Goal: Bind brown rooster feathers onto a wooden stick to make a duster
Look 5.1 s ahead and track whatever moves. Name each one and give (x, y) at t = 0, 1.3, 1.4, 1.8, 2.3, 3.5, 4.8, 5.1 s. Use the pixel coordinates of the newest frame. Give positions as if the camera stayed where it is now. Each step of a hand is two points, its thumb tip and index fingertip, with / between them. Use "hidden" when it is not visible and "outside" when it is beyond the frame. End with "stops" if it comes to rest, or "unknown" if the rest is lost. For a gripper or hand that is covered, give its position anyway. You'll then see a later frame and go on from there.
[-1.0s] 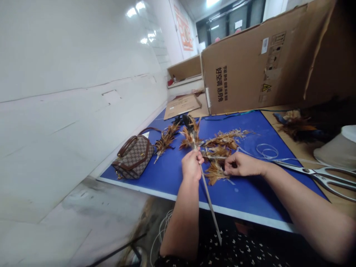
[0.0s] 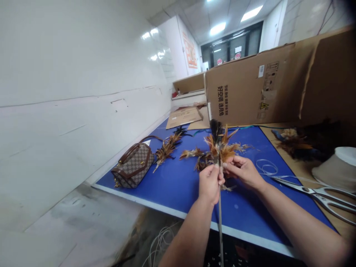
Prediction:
wooden stick with feathers (duster): (219, 163) (229, 164) (231, 165) (233, 168) (231, 168) (222, 166) (225, 166) (225, 165)
bunch of brown feathers: (227, 154) (237, 152) (240, 152) (240, 154) (239, 154) hidden hidden hidden
clear binding string: (261, 171) (269, 171) (270, 171) (269, 171) (267, 172) (262, 172) (266, 172) (266, 172)

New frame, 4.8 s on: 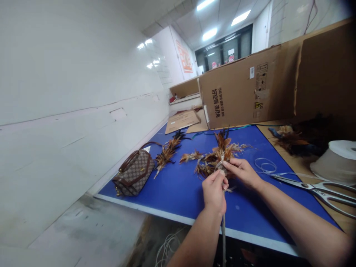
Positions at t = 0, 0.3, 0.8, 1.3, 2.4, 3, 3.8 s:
left hand: (225, 171)/(227, 176) (224, 169)/(226, 174) (221, 168)/(224, 172) (221, 169)/(221, 169) (219, 167)/(221, 164) (221, 168)/(223, 165) (223, 170)/(228, 175)

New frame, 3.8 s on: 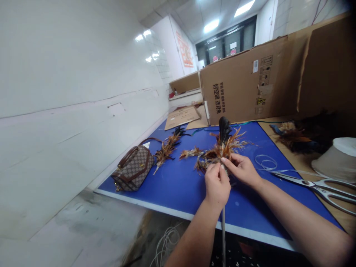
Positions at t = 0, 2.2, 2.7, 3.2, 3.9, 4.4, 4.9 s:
wooden stick with feathers (duster): (222, 163) (221, 164) (223, 165) (219, 165) (173, 163) (178, 162) (178, 161)
small tuft of brown feathers: hidden hidden hidden hidden (193, 153) (190, 152) (196, 138)
clear binding string: (263, 168) hidden (262, 168) (262, 168) (199, 160) (191, 164) (192, 164)
right hand: (223, 161)/(230, 167) (223, 163)/(227, 171) (224, 162)/(226, 170) (228, 157)/(228, 165) (224, 162)/(224, 163) (199, 157)/(197, 158) (203, 144)/(204, 147)

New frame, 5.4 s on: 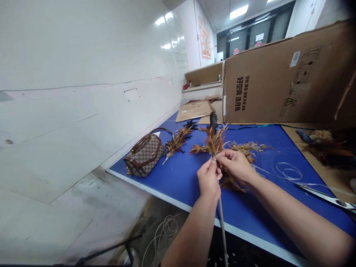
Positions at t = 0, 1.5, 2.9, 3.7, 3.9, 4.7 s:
wooden stick with feathers (duster): (215, 159) (232, 162) (229, 161) (225, 162) stops
clear binding string: (263, 170) (281, 175) (277, 174) stops
left hand: (218, 158)/(219, 157) (234, 161)/(234, 167) (232, 162)/(231, 167) (228, 165)/(226, 168) stops
right hand: (215, 156)/(218, 162) (244, 160)/(235, 168) (240, 167)/(234, 164) (239, 167)/(233, 160) (238, 167)/(233, 160) (236, 169)/(230, 162)

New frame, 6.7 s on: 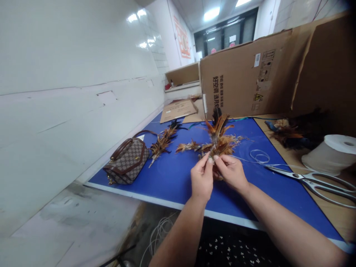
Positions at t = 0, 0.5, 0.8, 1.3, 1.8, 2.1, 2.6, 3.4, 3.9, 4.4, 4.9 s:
wooden stick with feathers (duster): (213, 156) (211, 158) (210, 159) (209, 159) (209, 161) (208, 162) (207, 165) (207, 165) (205, 163) stops
left hand: (213, 160)/(211, 152) (210, 162)/(208, 154) (212, 163)/(210, 156) (212, 163)/(210, 157) (211, 164)/(211, 165) (209, 167)/(209, 169) (208, 171)/(209, 169) (208, 170)/(205, 175) (205, 167)/(202, 174) stops
right hand: (215, 157)/(219, 170) (213, 159)/(215, 171) (212, 160)/(215, 171) (212, 162)/(214, 172) (211, 163)/(214, 171) (210, 165)/(213, 174) (210, 168)/(212, 175) (210, 168)/(212, 176) (208, 169)/(208, 176) (208, 167)/(213, 164) (209, 163)/(211, 166)

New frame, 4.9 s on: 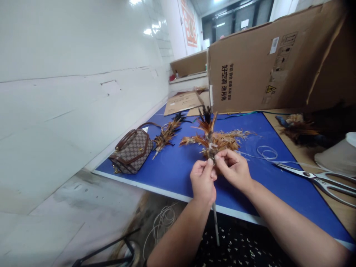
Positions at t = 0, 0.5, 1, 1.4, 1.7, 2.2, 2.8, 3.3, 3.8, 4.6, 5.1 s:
wooden stick with feathers (duster): (211, 156) (210, 156) (211, 157) (213, 157) (212, 156) (210, 155) (206, 153) (202, 152) (201, 153) (208, 153) (213, 153)
left hand: (211, 159)/(209, 168) (209, 159)/(208, 168) (210, 160)/(209, 169) (213, 161)/(212, 168) (213, 157)/(210, 165) (211, 155)/(209, 163) (206, 152)/(205, 161) (203, 152)/(201, 160) (201, 152)/(200, 159) (209, 153)/(206, 161) (215, 152)/(211, 160)
right hand: (215, 158)/(217, 161) (213, 162)/(215, 166) (216, 157)/(218, 160) (215, 156)/(220, 160) (218, 154)/(219, 157) (218, 154)/(218, 158) (227, 141)/(223, 150) (215, 156)/(216, 161) (213, 162)/(214, 169) (217, 162)/(213, 155) (217, 156)/(221, 166)

